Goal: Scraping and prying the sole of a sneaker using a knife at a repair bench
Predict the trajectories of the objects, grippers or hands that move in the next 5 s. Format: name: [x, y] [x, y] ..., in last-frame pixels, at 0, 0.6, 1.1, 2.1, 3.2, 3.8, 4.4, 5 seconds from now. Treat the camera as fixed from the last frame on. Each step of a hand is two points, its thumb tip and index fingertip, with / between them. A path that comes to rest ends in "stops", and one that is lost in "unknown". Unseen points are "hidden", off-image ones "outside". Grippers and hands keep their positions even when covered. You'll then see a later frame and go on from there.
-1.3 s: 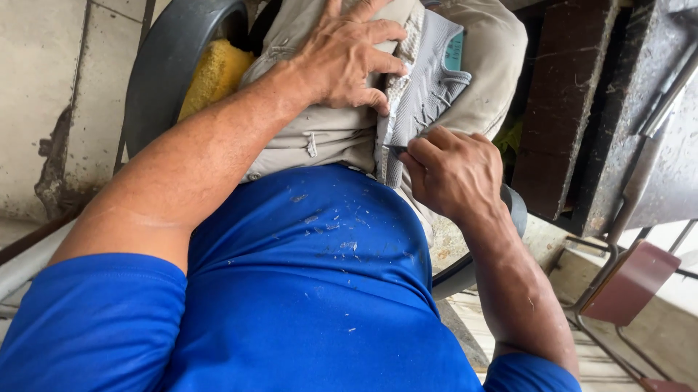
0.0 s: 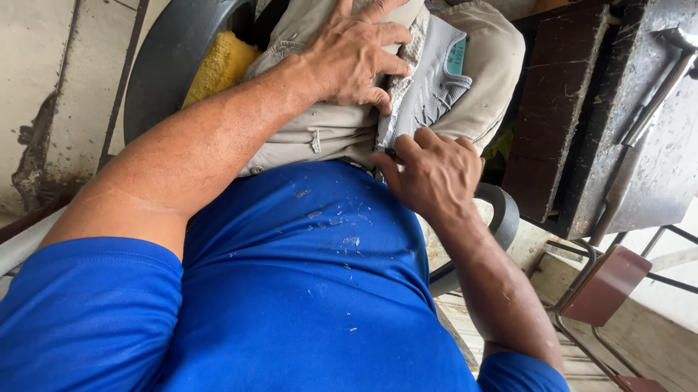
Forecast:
gray knit sneaker: [423, 89] [428, 88] [425, 90] [422, 88] [431, 90] [439, 87] [440, 117] [442, 125]
short-bladed knife: [396, 157] [411, 204] [401, 155] [393, 173] [406, 179] [409, 177] [436, 212] [434, 230]
left hand: [392, 110]/[403, 75] [397, 109]/[412, 67] [395, 110]/[406, 71] [393, 113]/[406, 72] [393, 84]/[421, 57] [422, 67]/[407, 74] [450, 119]/[442, 118] [461, 59]/[421, 22]
right hand: [370, 151]/[406, 158] [395, 214]/[418, 198] [401, 154]/[414, 163] [392, 169]/[409, 184] [368, 182]/[411, 139] [393, 173]/[419, 147] [428, 212]/[443, 183] [422, 212]/[447, 189]

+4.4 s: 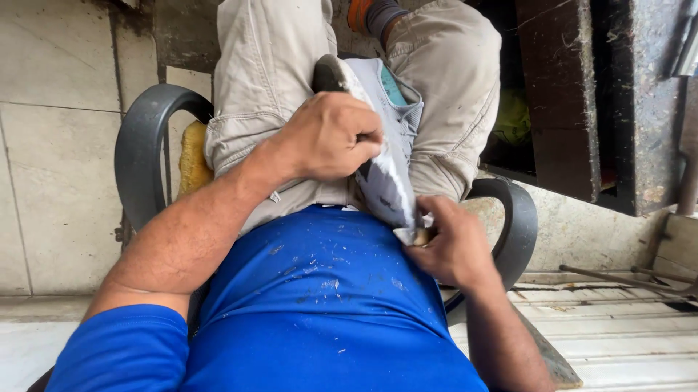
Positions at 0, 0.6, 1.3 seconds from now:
gray knit sneaker: [380, 142] [388, 147] [399, 102]
short-bladed knife: [417, 235] [416, 257] [439, 198]
left hand: [382, 144]/[372, 146] [374, 80]/[339, 53] [380, 97]/outside
right hand: [408, 237]/[415, 203] [400, 240]/[416, 210] [436, 216]/[431, 189]

